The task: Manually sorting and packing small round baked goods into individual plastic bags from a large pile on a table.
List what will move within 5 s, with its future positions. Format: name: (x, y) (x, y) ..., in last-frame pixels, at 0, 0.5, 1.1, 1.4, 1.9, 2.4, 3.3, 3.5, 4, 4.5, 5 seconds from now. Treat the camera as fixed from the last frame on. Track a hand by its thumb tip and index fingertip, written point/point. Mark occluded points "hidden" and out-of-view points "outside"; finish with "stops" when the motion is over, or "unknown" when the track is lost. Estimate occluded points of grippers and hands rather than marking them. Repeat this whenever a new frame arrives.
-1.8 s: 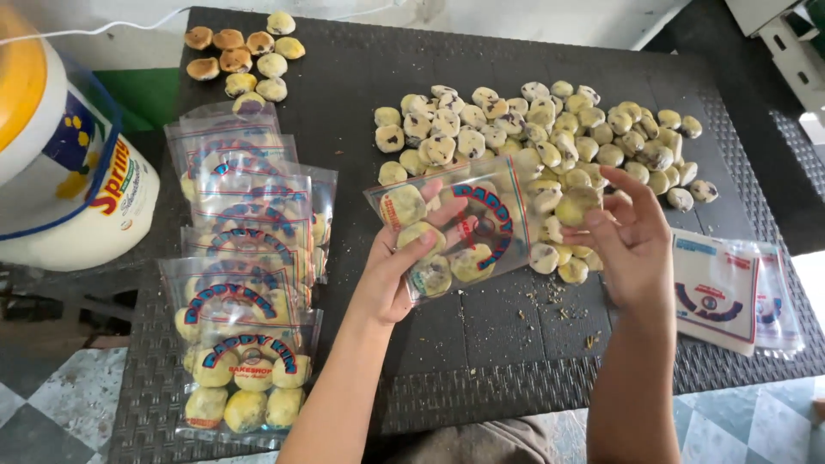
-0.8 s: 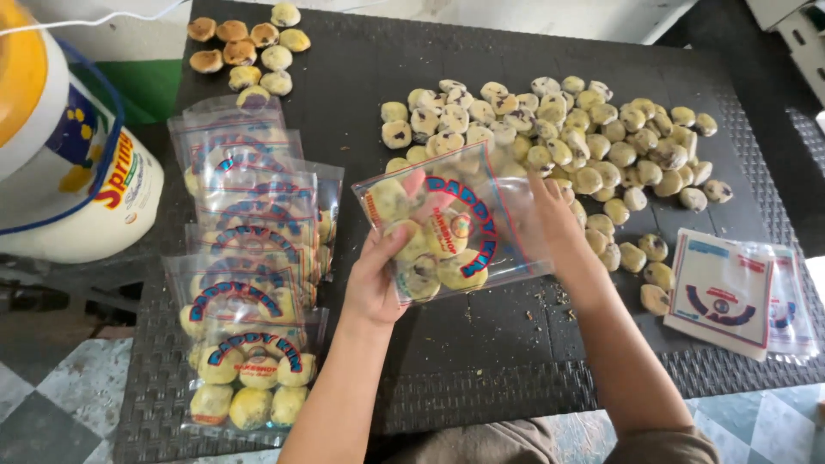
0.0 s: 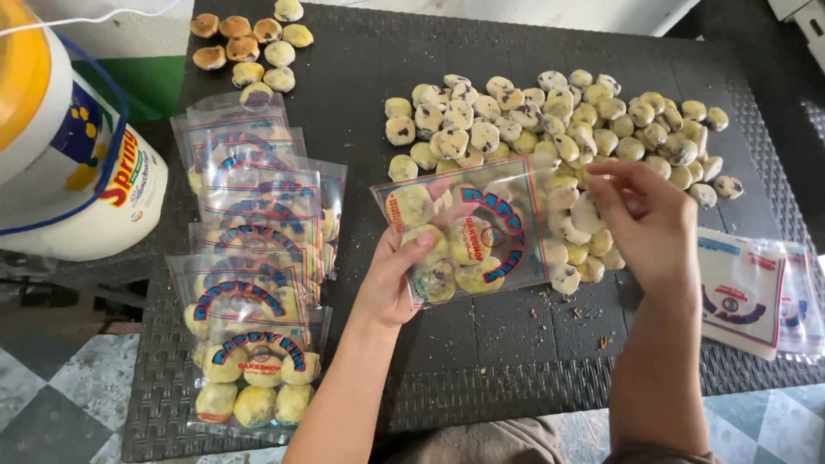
printed clear plastic bag: (464, 232) (475, 238) (488, 245) (488, 253) (485, 250) (479, 237) (449, 217) (440, 213) (447, 225) (459, 240) (469, 237)
round yellow pastry: (470, 238) (480, 245) (488, 248) (491, 256) (490, 256) (479, 243) (449, 215) (433, 212) (441, 214) (457, 231) (470, 236)
round yellow pastry: (589, 211) (598, 208) (585, 215) (544, 246) (535, 269) (566, 248) (471, 433) hidden hidden hidden hidden
left hand: (430, 235)/(449, 185) (446, 238)/(461, 193) (455, 242)/(471, 200) (465, 251)/(478, 199) (472, 255)/(485, 209) (453, 235)/(471, 196) (420, 222)/(430, 175) (403, 221)/(409, 174) (408, 223)/(413, 204) (427, 238)/(434, 220) (441, 244)/(449, 194)
right hand: (595, 183)/(591, 171) (610, 220)/(597, 199) (595, 239)/(595, 220) (562, 267)/(549, 236) (553, 282)/(531, 250) (584, 261)/(572, 225) (524, 337)/(519, 269) (443, 399)/(433, 370) (465, 380)/(452, 375) (479, 442)/(458, 419) (491, 440)/(476, 428)

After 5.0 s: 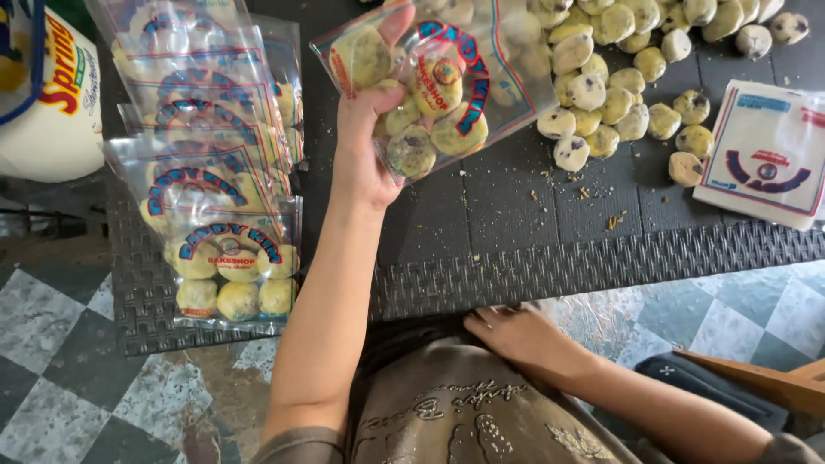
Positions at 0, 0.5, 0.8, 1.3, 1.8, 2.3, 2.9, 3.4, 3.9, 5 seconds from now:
printed clear plastic bag: (436, 84) (456, 101) (467, 117) (477, 110) (470, 108) (485, 111) (490, 115) (492, 120) (484, 121) (351, 145)
round yellow pastry: (437, 82) (457, 104) (472, 125) (476, 114) (468, 111) (477, 115) (476, 118) (479, 130) (479, 125) hidden
round yellow pastry: hidden (643, 197) (526, 91) (582, 43) (591, 63) (582, 94) (544, 77) (503, 76) (464, 77) hidden
left hand: (399, 93)/(407, 25) (418, 101)/(416, 61) (439, 111)/(445, 76) (453, 100)/(466, 46) (447, 94)/(459, 43) (454, 99)/(464, 50) (460, 108)/(471, 54) (472, 117)/(480, 84) (464, 101)/(467, 83) (430, 191)/(401, 131)
right hand: (489, 331)/(473, 321) (660, 223)/(645, 204) (557, 107)/(519, 96) (577, 77)/(596, 19) (616, 83)/(611, 55) (577, 125)/(584, 80) (553, 115)/(562, 71) (529, 97)/(542, 58) (548, 119)/(509, 67) (386, 93)/(368, 47)

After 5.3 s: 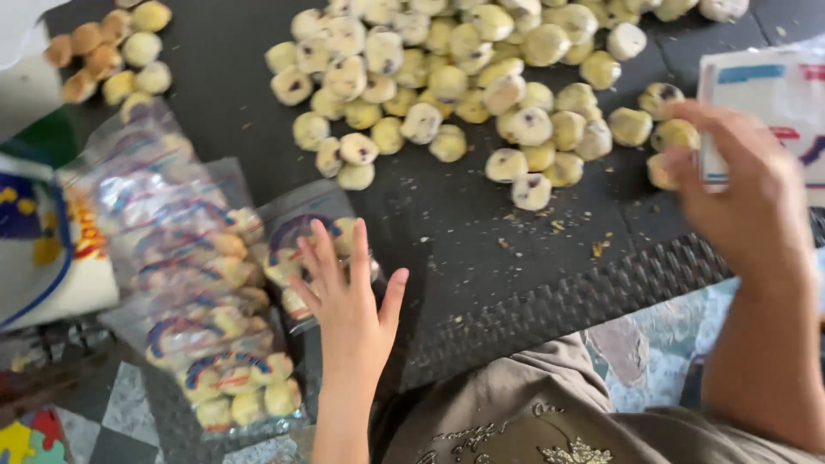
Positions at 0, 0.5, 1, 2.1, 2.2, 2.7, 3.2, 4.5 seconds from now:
printed clear plastic bag: (767, 110) (767, 110) (773, 110) outside (819, 161) (653, 200) (476, 295) (427, 191)
left hand: (404, 272)/(360, 225) (717, 212)/(743, 171) (736, 176)/(756, 169) outside/(807, 148) outside/(787, 151) (721, 246)/(659, 260) (450, 301)/(456, 302) (352, 153)/(440, 104)
right hand: (676, 145)/(670, 114) (818, 145)/(818, 125) outside outside outside (604, 331)/(637, 253) (507, 306)/(507, 336) (635, 207)/(623, 149)

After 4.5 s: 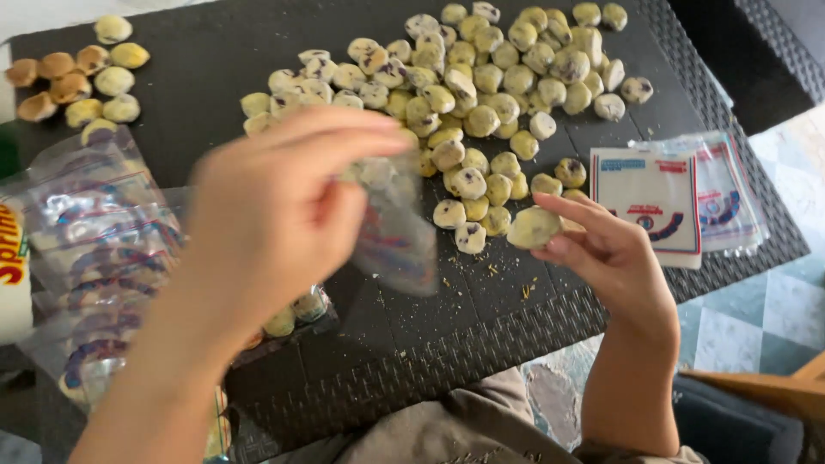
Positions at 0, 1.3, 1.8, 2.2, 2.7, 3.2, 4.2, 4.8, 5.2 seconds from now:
printed clear plastic bag: (387, 219) (438, 282) (318, 199) (332, 212) (367, 226) (398, 241) (331, 224) (379, 249) (410, 266)
round yellow pastry: (532, 228) (377, 299) (290, 252) (301, 251) (315, 262) (324, 271) (282, 250) (318, 260) (338, 278)
purple-spotted round pastry: (470, 237) (470, 237) (470, 237) (474, 233) (447, 269) (436, 265) (325, 272) (352, 285) (367, 306)
purple-spotted round pastry: (467, 183) (467, 183) (467, 183) (467, 183) (467, 183) (467, 183) (470, 182) (444, 240) (413, 248)
left hand: (333, 175)/(402, 147) (380, 308)/(377, 285) (293, 247)/(275, 240) (303, 248)/(286, 236) (323, 260)/(307, 245) (339, 272)/(323, 247) (287, 253)/(285, 231) (328, 267)/(319, 244) (352, 284)/(348, 260)
right hand: (549, 247)/(538, 201) (401, 320)/(392, 288) (463, 248)/(473, 203) (470, 238)/(477, 218) (456, 268)/(442, 257) (445, 264)/(437, 247) (448, 193)/(459, 169) (430, 262)/(431, 224) (442, 239)/(429, 227)

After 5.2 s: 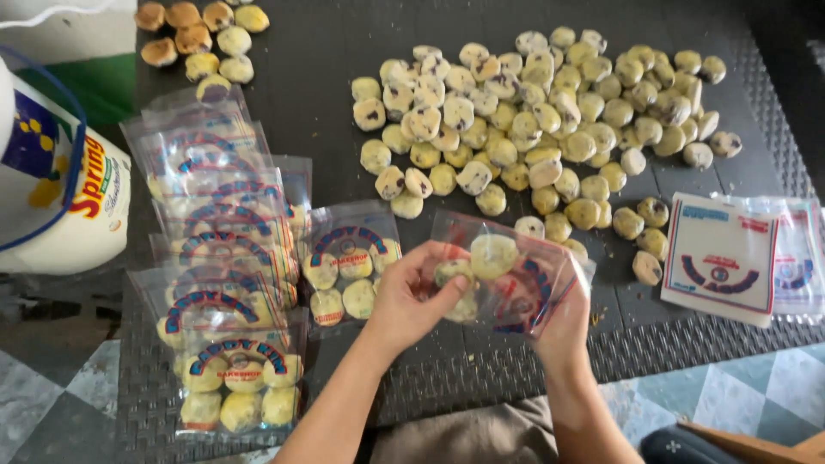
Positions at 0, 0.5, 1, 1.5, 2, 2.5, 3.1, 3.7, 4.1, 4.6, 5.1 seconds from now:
printed clear plastic bag: (509, 275) (505, 281) (516, 286) (506, 301) (509, 307) (453, 239) (464, 237) (512, 290) (463, 255) (466, 256) (498, 293)
round yellow pastry: (452, 275) (450, 280) (463, 281) (459, 303) (466, 310) (417, 265) (421, 262) (452, 299) (422, 273) (417, 272) (442, 300)
purple-spotted round pastry: (460, 305) (456, 312) (464, 311) (466, 331) (471, 337) (453, 285) (451, 292) (459, 336) (437, 307) (434, 309) (440, 338)
purple-spotted round pastry: (494, 255) (464, 246) (472, 250) (463, 267) (471, 276) (386, 231) (399, 223) (460, 256) (410, 233) (413, 231) (470, 256)
round yellow pastry: hidden hidden hidden hidden hidden hidden (557, 190) (507, 331) (478, 293) (475, 292) (479, 339)
round yellow pastry: hidden (570, 256) (570, 256) (570, 256) (570, 256) (570, 256) (570, 256) (570, 256) (570, 256) (563, 259) (503, 291)
left hand: (466, 283)/(464, 258) (475, 271)/(470, 265) (488, 272)/(483, 268) (457, 256)/(475, 239) (466, 264)/(489, 252) (370, 234)/(405, 208) (400, 246)/(428, 207) (464, 303)/(492, 250) (427, 266)/(443, 219) (444, 283)/(452, 230) (465, 322)/(484, 262)
right hand: (549, 254)/(531, 239) (491, 301)/(488, 265) (492, 315)/(495, 263) (490, 315)/(482, 278) (484, 324)/(492, 310) (620, 183)/(602, 177) (566, 191)/(578, 178) (510, 331)/(479, 281) (620, 204)/(617, 198) (543, 238)/(535, 229) (530, 305)/(526, 276)

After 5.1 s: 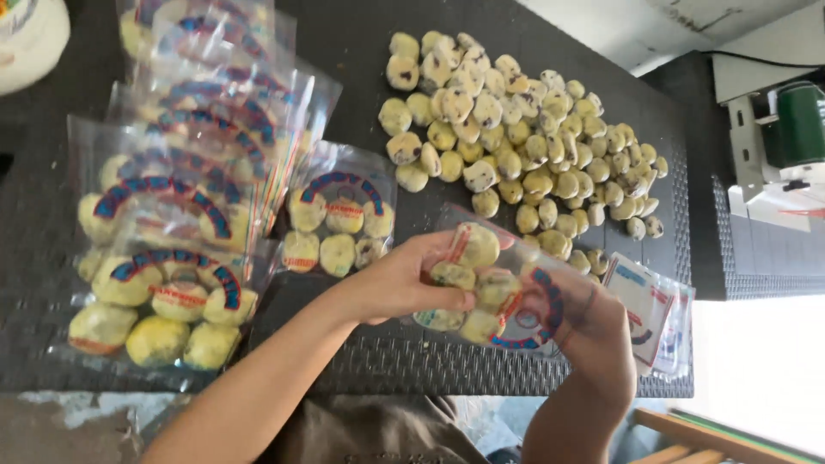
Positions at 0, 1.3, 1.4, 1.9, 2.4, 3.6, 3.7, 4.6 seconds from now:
printed clear plastic bag: (503, 286) (497, 270) (493, 267) (488, 295) (482, 299) (494, 315) (499, 326) (442, 348)
round yellow pastry: (452, 277) (432, 261) (432, 259) hidden hidden (443, 317) (446, 329) (404, 363)
purple-spotted round pastry: (441, 314) (429, 301) (427, 299) (420, 327) (422, 325) (432, 347) (434, 359) (406, 395)
purple-spotted round pastry: (474, 245) (444, 225) (444, 227) (446, 266) (447, 263) (458, 272) (459, 280) (393, 325)
round yellow pastry: (481, 325) (474, 306) (473, 304) (462, 335) (460, 331) (470, 357) (473, 370) (444, 388)
round yellow pastry: (498, 287) (484, 264) (483, 264) (486, 301) (474, 301) (480, 324) (482, 333) (439, 355)
round yellow pastry: hidden (593, 294) (601, 292) (524, 270) (502, 269) (509, 280) (514, 291) (436, 316)
left hand: (475, 304)/(504, 253) (479, 270)/(488, 238) (473, 270)/(491, 236) (479, 308)/(506, 280) (490, 291)/(500, 263) (500, 307)/(502, 268) (495, 316)/(505, 284) (445, 342)/(436, 312)
right hand: (524, 306)/(525, 279) (559, 301)/(581, 282) (603, 300)/(619, 292) (547, 294)/(564, 300) (520, 310)/(543, 285) (534, 327)/(533, 284) (543, 337)/(527, 289) (491, 345)/(471, 309)

